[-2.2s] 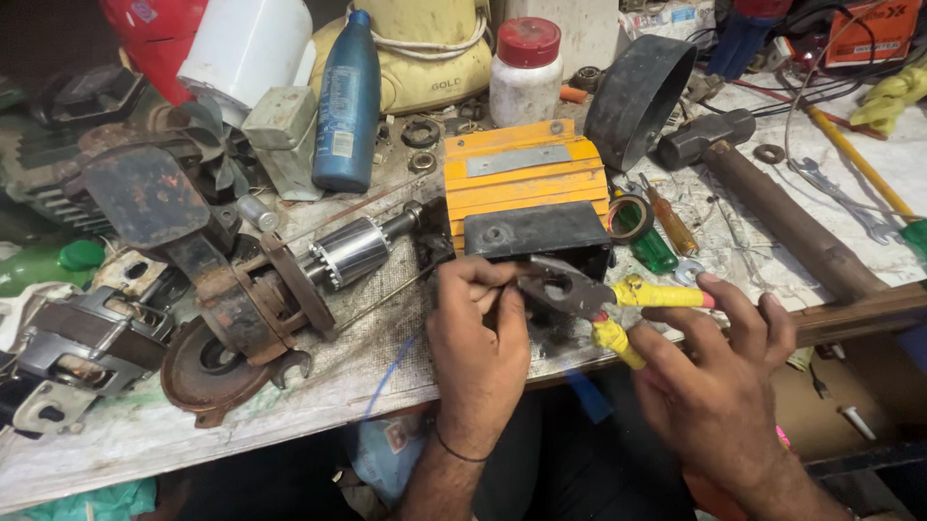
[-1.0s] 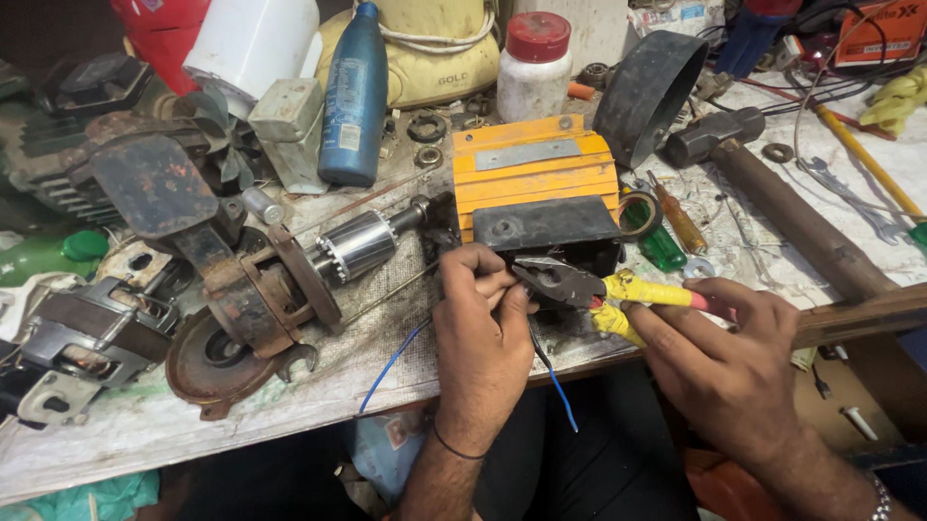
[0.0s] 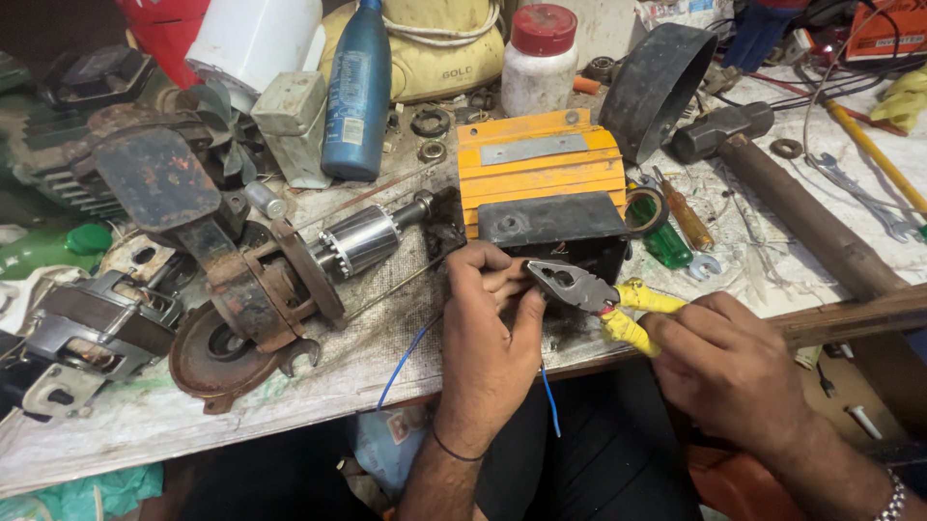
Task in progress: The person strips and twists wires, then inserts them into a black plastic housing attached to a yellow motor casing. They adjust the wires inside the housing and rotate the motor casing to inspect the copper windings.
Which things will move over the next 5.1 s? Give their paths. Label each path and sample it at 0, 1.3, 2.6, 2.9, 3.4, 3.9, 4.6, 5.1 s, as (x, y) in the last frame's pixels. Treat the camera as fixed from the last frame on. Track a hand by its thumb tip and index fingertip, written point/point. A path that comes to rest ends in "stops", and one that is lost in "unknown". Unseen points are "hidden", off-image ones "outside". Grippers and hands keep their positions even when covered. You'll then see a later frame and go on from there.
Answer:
pliers with red and yellow handles: (632, 313) (700, 319) (755, 228) stops
blue wire with black sleeve: (411, 347) (411, 347) (411, 347) (487, 307) (483, 316) (480, 324) (503, 369) (487, 340)
blue wire with black sleeve: (545, 373) (545, 373) (545, 373) (545, 373) (502, 378) (519, 376) (521, 380) (525, 381)
left hand: (535, 294)/(505, 257) (540, 300)/(532, 277) (544, 391)/(517, 378) (498, 322)/(483, 289) (480, 309)/(473, 303) (493, 325)/(489, 307) (492, 335)/(516, 295) (487, 320)/(495, 288)
right hand: (666, 348)/(653, 327) (686, 389)/(687, 366) (583, 295)/(587, 284) (586, 295)/(590, 279) (545, 368)/(517, 332) (556, 357)/(552, 341) (556, 331)/(536, 313) (531, 383)/(522, 356)

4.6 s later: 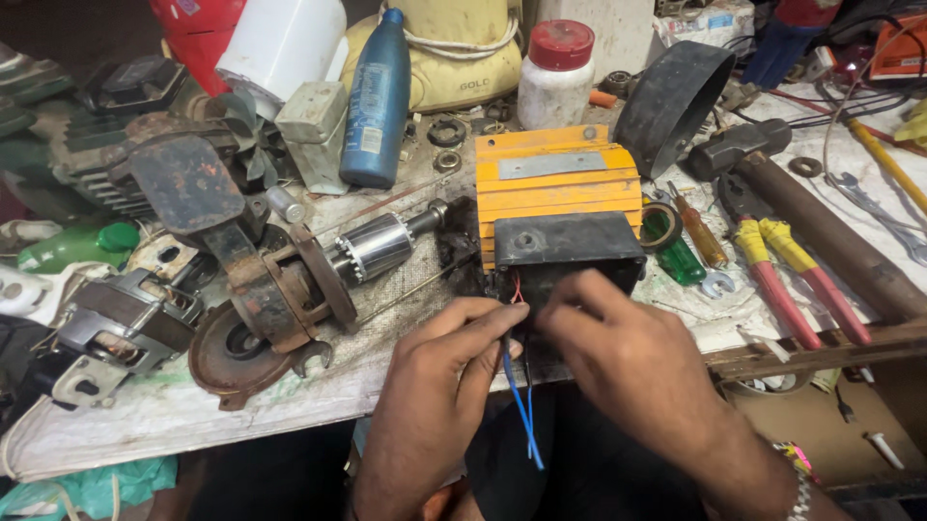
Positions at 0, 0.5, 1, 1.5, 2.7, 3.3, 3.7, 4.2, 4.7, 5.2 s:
blue wire with black sleeve: (511, 379) (496, 350) (516, 291) (526, 284) (532, 317) (513, 316) (524, 283) stops
blue wire with black sleeve: (529, 391) (532, 393) (555, 290) (552, 287) (539, 320) (520, 319) (529, 282) (524, 279) (520, 282) (524, 288)
left hand: (501, 345)/(526, 306) (496, 330)/(505, 298) (511, 308)/(511, 285) (506, 319)/(516, 281) (535, 325)/(534, 297) (517, 304)/(519, 296) (517, 302)/(500, 274) (518, 307)/(490, 262) (519, 306)/(491, 262) (525, 312)/(496, 273)
right hand: (566, 343)/(546, 324) (539, 395)/(531, 368) (555, 314)/(553, 287) (551, 314)/(544, 294) (542, 333)/(541, 317) (526, 332)/(520, 325) (535, 297)/(524, 298) (527, 281)/(518, 281) (526, 276)/(519, 275) (534, 263)/(518, 275)

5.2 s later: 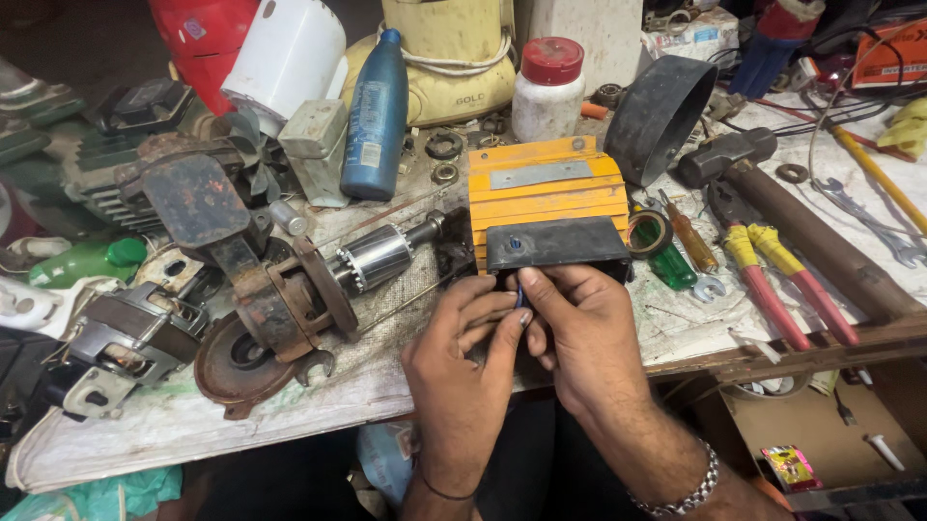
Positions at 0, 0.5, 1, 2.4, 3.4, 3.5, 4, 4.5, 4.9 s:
blue wire with black sleeve: (519, 295) (514, 279) (507, 237) (515, 235) (511, 235) (511, 235) stops
blue wire with black sleeve: (521, 295) (519, 279) (512, 237) (521, 240) (527, 245) (527, 244) (523, 248) stops
left hand: (523, 319)/(494, 282) (513, 301)/(484, 285) (521, 276)/(486, 237) (515, 227)/(508, 224) (521, 234)/(512, 233) (521, 235)/(512, 234) (526, 249)/(526, 228) (519, 227)/(503, 223) (516, 237)/(507, 228)
right hand: (531, 271)/(516, 283) (528, 312)/(517, 284) (519, 321)/(526, 282) (524, 278)/(527, 261) (543, 302)/(539, 296) (543, 304)/(541, 295) (548, 313)/(540, 312) (529, 313)/(527, 310) (528, 314)/(525, 299)

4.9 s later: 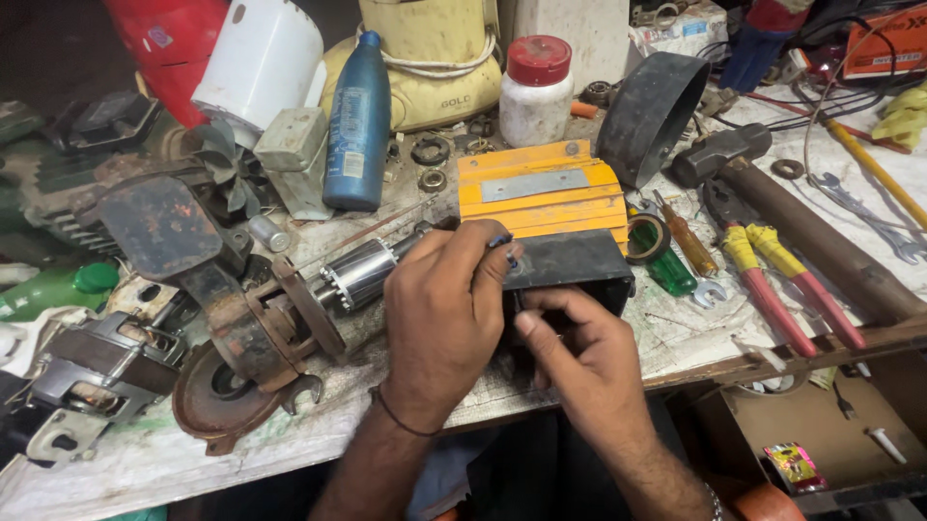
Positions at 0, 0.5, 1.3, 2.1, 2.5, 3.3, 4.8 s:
blue wire with black sleeve: (497, 242) (493, 249) (492, 239) (514, 242) (516, 241) (515, 242) (507, 250)
blue wire with black sleeve: (511, 258) (504, 259) (503, 247) (526, 247) (522, 241) (524, 240) (510, 249)
left hand: (509, 247)/(498, 238) (490, 237)/(488, 232) (488, 229)/(483, 232) (522, 256)/(509, 258) (524, 259)/(513, 244) (515, 257)/(515, 253) (545, 295)/(508, 254)
right hand: (524, 324)/(521, 307) (514, 321)/(517, 313) (516, 312)/(519, 306) (517, 319)/(526, 321) (521, 323)/(531, 326) (525, 311)/(526, 296) (563, 332)/(566, 311)

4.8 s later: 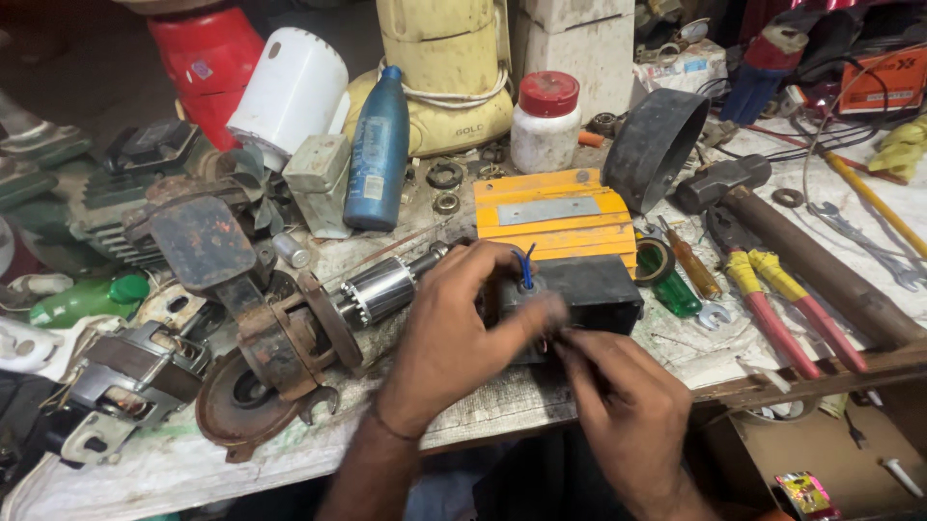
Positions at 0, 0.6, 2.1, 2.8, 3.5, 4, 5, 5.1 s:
left hand: (554, 314)/(518, 274) (562, 330)/(510, 261) (505, 363)/(501, 338) (524, 365)/(522, 355) (549, 387)/(548, 336) (539, 412)/(528, 380) (531, 408)/(510, 389) (532, 408)/(507, 390)
right hand: (571, 352)/(573, 331) (554, 355)/(563, 336) (552, 368)/(564, 339) (606, 352)/(619, 345) (590, 359)/(586, 319) (593, 362)/(598, 321) (571, 371)/(599, 331) (569, 370)/(608, 338)

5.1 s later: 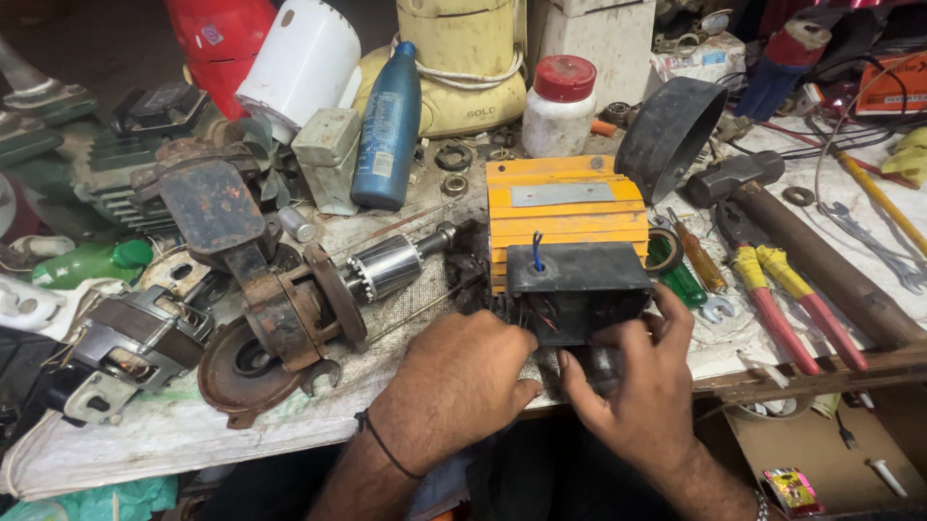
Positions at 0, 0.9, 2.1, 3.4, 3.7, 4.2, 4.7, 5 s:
left hand: (530, 392)/(506, 373) (533, 391)/(507, 373) (537, 260)/(524, 242) (581, 331)/(594, 291) (584, 331)/(587, 304) (575, 338)/(587, 305) (502, 358)/(481, 371) (513, 364)/(498, 357)
right hand: (568, 357)/(609, 328) (559, 372)/(603, 305) (596, 361)/(614, 362) (597, 334)/(616, 318) (591, 349)/(607, 331) (598, 338)/(616, 309) (589, 332)/(599, 314) (592, 337)/(601, 333)

